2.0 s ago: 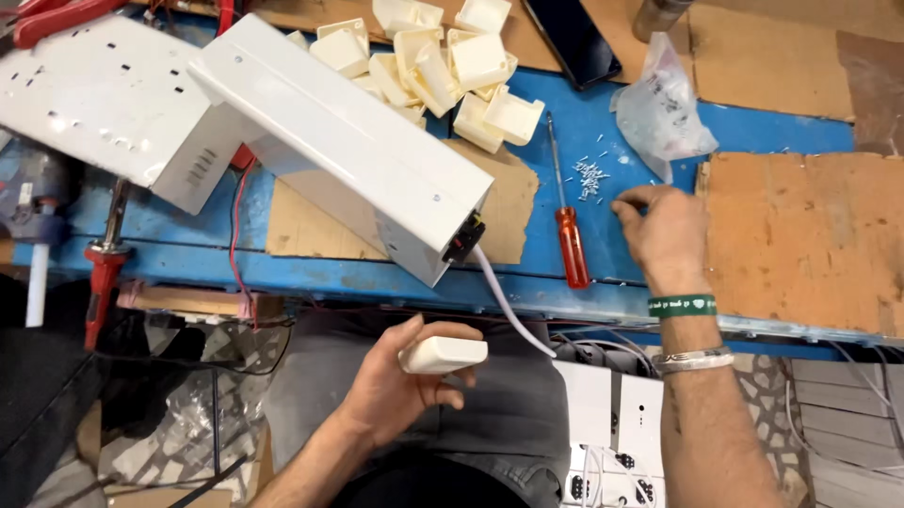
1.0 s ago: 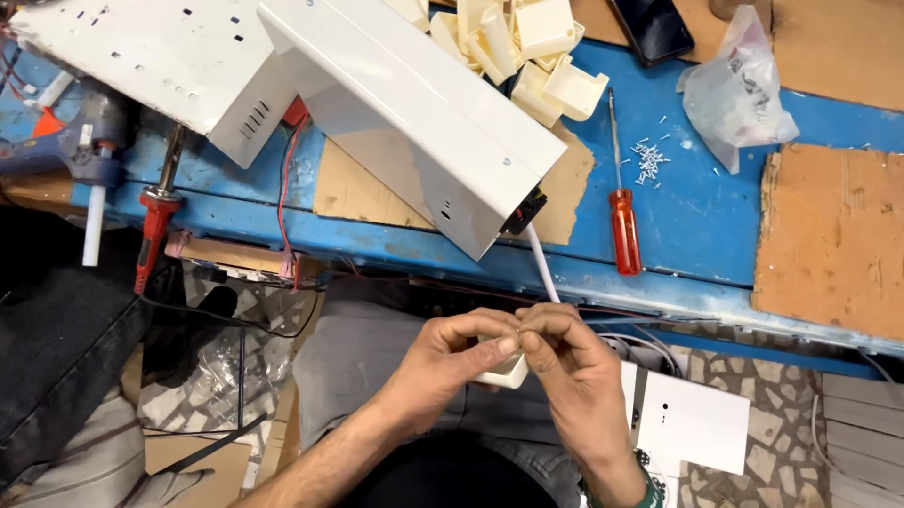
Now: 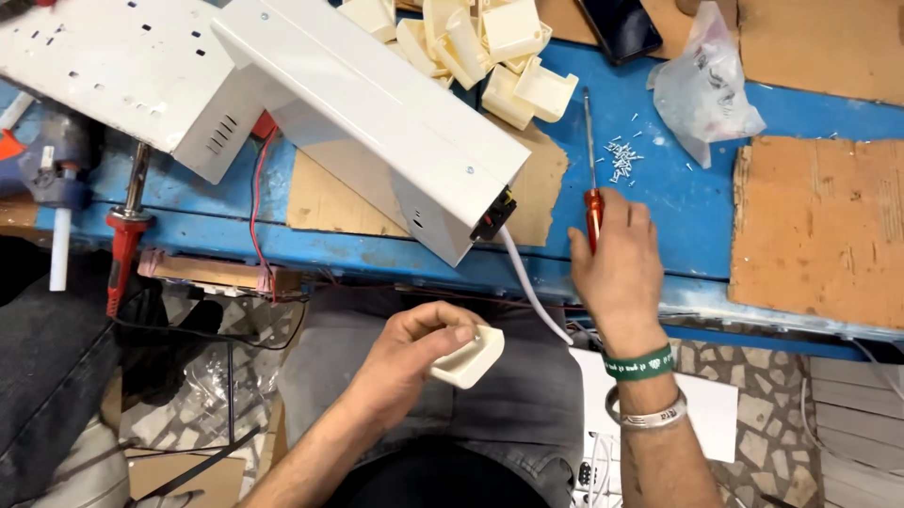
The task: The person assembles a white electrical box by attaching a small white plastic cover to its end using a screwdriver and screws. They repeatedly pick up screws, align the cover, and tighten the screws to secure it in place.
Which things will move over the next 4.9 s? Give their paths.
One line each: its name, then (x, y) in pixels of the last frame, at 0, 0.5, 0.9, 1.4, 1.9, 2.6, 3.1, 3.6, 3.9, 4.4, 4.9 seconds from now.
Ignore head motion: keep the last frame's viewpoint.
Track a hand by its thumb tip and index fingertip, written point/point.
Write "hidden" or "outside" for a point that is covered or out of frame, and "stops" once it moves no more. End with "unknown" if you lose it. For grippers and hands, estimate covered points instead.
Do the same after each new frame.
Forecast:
small white plastic cover: (470, 357) (468, 350) (466, 334) (465, 330) (469, 329) (479, 295) (485, 295) (502, 342) (506, 339) (504, 337) (504, 293)
red-handled screwdriver: (593, 193) (616, 289) (622, 405) (617, 395) (607, 402) (647, 407) (657, 410) (656, 413) (648, 411) (630, 411) (667, 416)
small silver screw: (480, 324) (477, 316) (475, 310) (472, 307) (475, 302) hidden hidden hidden hidden hidden (546, 280)
left hand: (464, 333)/(470, 338) (462, 327)/(470, 332) (456, 309)/(470, 310) (453, 306)/(465, 304) (459, 301)/(470, 299) (444, 274)/(501, 276) (449, 266)/(501, 267) (510, 304)/(520, 290) (504, 296)/(520, 294) (491, 293)/(517, 291) (476, 289)/(512, 286)
right hand: (574, 236)/(606, 189) (653, 320)/(622, 288) (642, 425)/(647, 397) (639, 425)/(642, 388) (638, 412)/(623, 403) (661, 439)/(672, 405) (673, 438)/(682, 410) (675, 444)/(683, 411) (665, 443)/(673, 409) (673, 429)/(650, 427) (702, 434)/(684, 426)

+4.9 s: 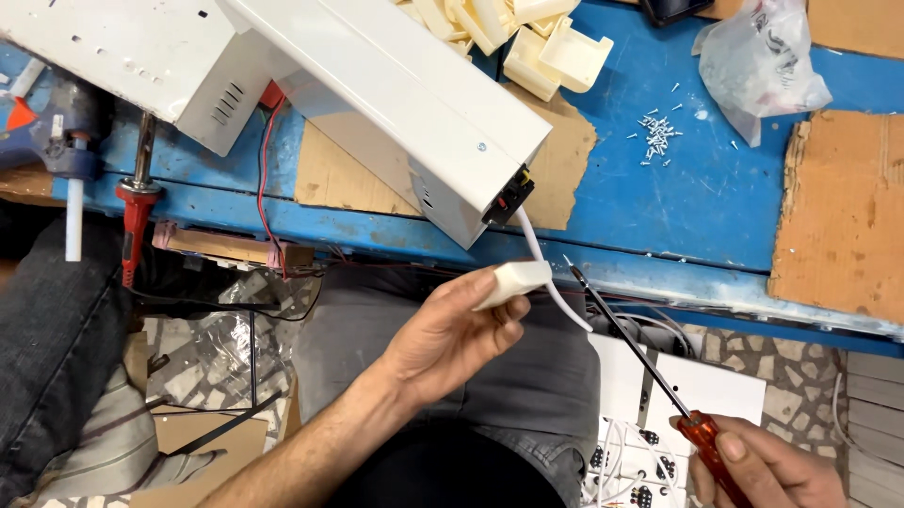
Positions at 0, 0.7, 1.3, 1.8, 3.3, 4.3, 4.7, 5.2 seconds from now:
small white plastic cover: (514, 282) (510, 267) (536, 269) (521, 227) stops
red-handled screwdriver: (686, 416) (671, 409) (689, 383) (703, 323) (709, 314) (718, 322) (714, 336) (710, 350)
long white electrical box: (391, 96) (391, 96) (391, 96) (391, 96) (391, 96) (399, 114) (402, 117) (408, 119)
left hand: (483, 275)/(526, 272) (466, 265)/(520, 247) (503, 293)/(539, 236) (492, 257)/(530, 220) outside outside outside outside
right hand: (724, 438)/(704, 426) (711, 440)/(693, 422) (709, 418)/(715, 381) (724, 359)/(726, 325) (717, 354)/(733, 323) (719, 363)/(741, 326) (726, 333)/(729, 330) (704, 325)/(704, 357)

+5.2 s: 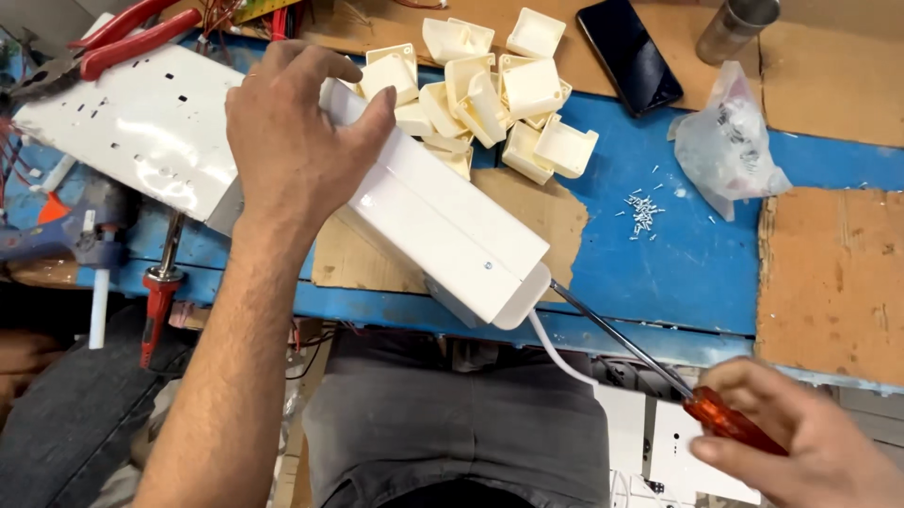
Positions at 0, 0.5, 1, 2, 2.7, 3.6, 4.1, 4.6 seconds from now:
red-handled screwdriver: (692, 397) (688, 389) (699, 372) (686, 386) (695, 396) (680, 389) (693, 373) (728, 360)
long white electrical box: (421, 209) (418, 212) (413, 208) (410, 210) (416, 208) (412, 208) (405, 201) (401, 197)
left hand: (378, 104)/(346, 84) (379, 106)/(346, 88) (378, 104)/(343, 87) (368, 110)/(340, 91) (373, 111)/(341, 91) (364, 114)/(335, 101) unknown
right hand: (683, 373)/(688, 403) (711, 396)/(708, 386) (708, 374)/(710, 374) (725, 388)/(719, 389) (716, 391)/(720, 405) (707, 378)/(708, 392) (724, 375)/(717, 409) (756, 371)/(744, 395)

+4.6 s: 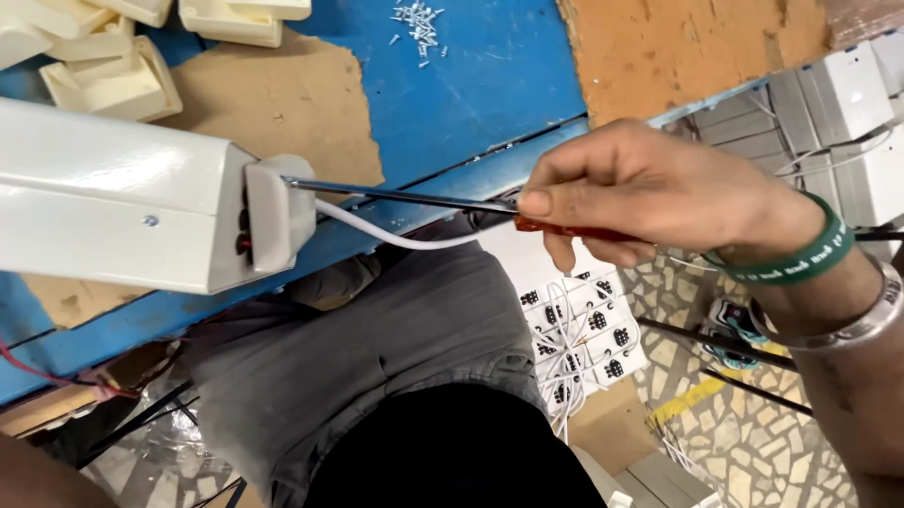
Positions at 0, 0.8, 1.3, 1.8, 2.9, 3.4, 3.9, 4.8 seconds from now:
red-handled screwdriver: (518, 212) (503, 229) (508, 236) (492, 244) (523, 228) (548, 191) (548, 122) (439, 63)
long white electrical box: (99, 200) (146, 244) (133, 243) (111, 240) outside outside outside outside
left hand: (99, 220)/(77, 209) (171, 215)/(155, 203) unknown
right hand: (543, 211)/(547, 239) (522, 236)/(513, 229) (531, 237)/(520, 241) (513, 256)/(501, 258) (541, 263)/(529, 240) (564, 221)/(557, 204) (507, 154)/(515, 149) (428, 82)/(445, 79)

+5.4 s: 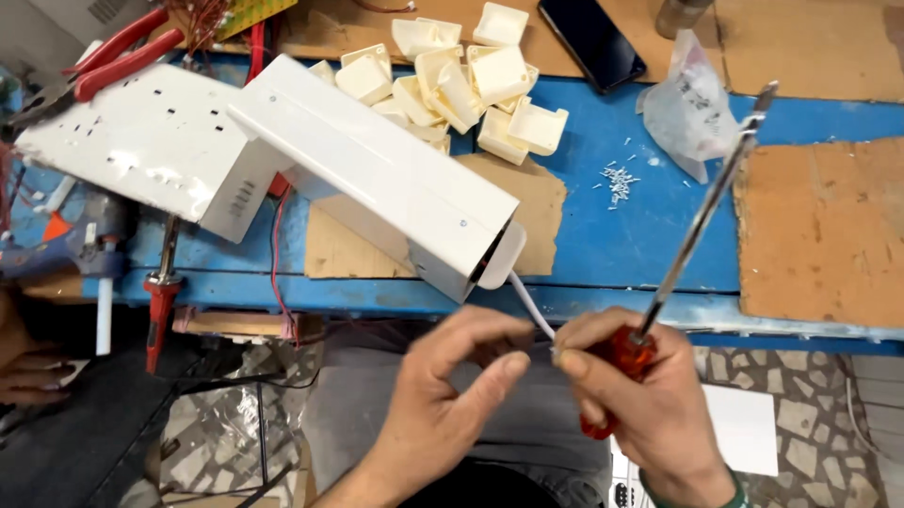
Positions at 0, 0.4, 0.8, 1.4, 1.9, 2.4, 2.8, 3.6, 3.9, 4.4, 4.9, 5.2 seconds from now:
small white plastic cover: (501, 255) (501, 255) (501, 255) (501, 255) (501, 255) (501, 255) (501, 255) (485, 243) (488, 245) (493, 248) (517, 258) (515, 262)
red-handled screwdriver: (638, 336) (594, 339) (617, 434) (625, 438) (623, 436) (621, 429) (600, 443) (637, 410) (632, 413) (634, 401) (644, 399) (639, 388)
small silver screw: hidden (530, 346) (505, 316) (510, 318) (511, 317) (511, 332) (493, 322) (523, 280) (503, 291) (500, 291) (518, 301) (518, 295)
left hand: (521, 363)/(523, 336) (514, 353)/(528, 347) (488, 313)/(503, 315) (493, 315)/(509, 323) (493, 314)/(510, 320) (493, 325)/(506, 325) (502, 325)/(515, 331) (469, 280)/(488, 245) (458, 279)/(489, 252) (465, 285)/(496, 261) (473, 288)/(508, 272) (479, 289)/(511, 273)
right hand: (574, 354)/(575, 345) (544, 359)/(544, 352) (609, 455)/(609, 408) (605, 453)/(606, 402) (606, 449)/(606, 401) (608, 451)/(609, 399) (589, 468)/(587, 419) (645, 446)/(649, 402) (645, 448)/(648, 402) (645, 437)/(650, 393) (656, 430)/(664, 388) (655, 427)/(659, 382)

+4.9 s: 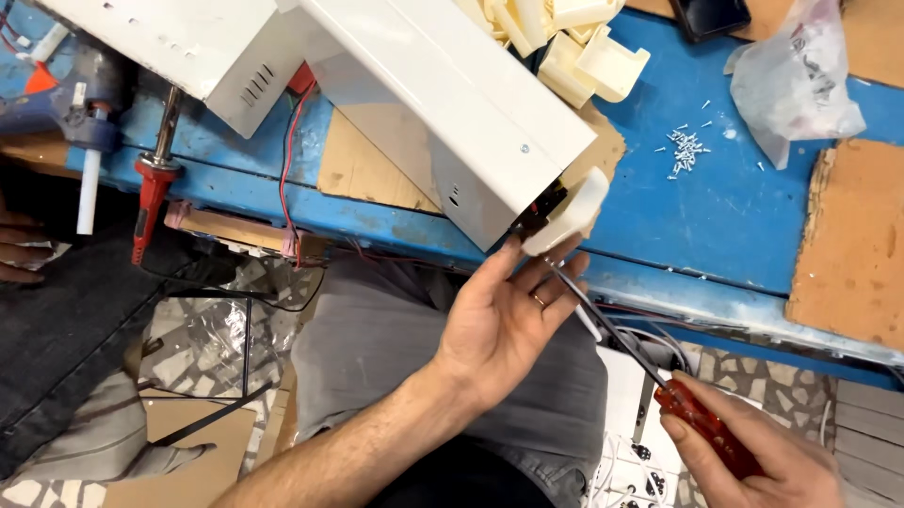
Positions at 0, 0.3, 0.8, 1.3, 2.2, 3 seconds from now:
red-handled screwdriver: (664, 387) (661, 374) (656, 377) (654, 382) (647, 376) (647, 377)
left hand: (508, 238)/(549, 226) (515, 241)/(552, 227) (517, 241)/(558, 229) (529, 244)/(561, 229) (514, 242)/(557, 231) (521, 242)/(561, 228)
right hand: (671, 421)/(689, 380) (669, 417)/(684, 372) (663, 416)/(676, 374) (663, 418)/(677, 378) (652, 413)/(666, 368) (651, 410)/(666, 370)

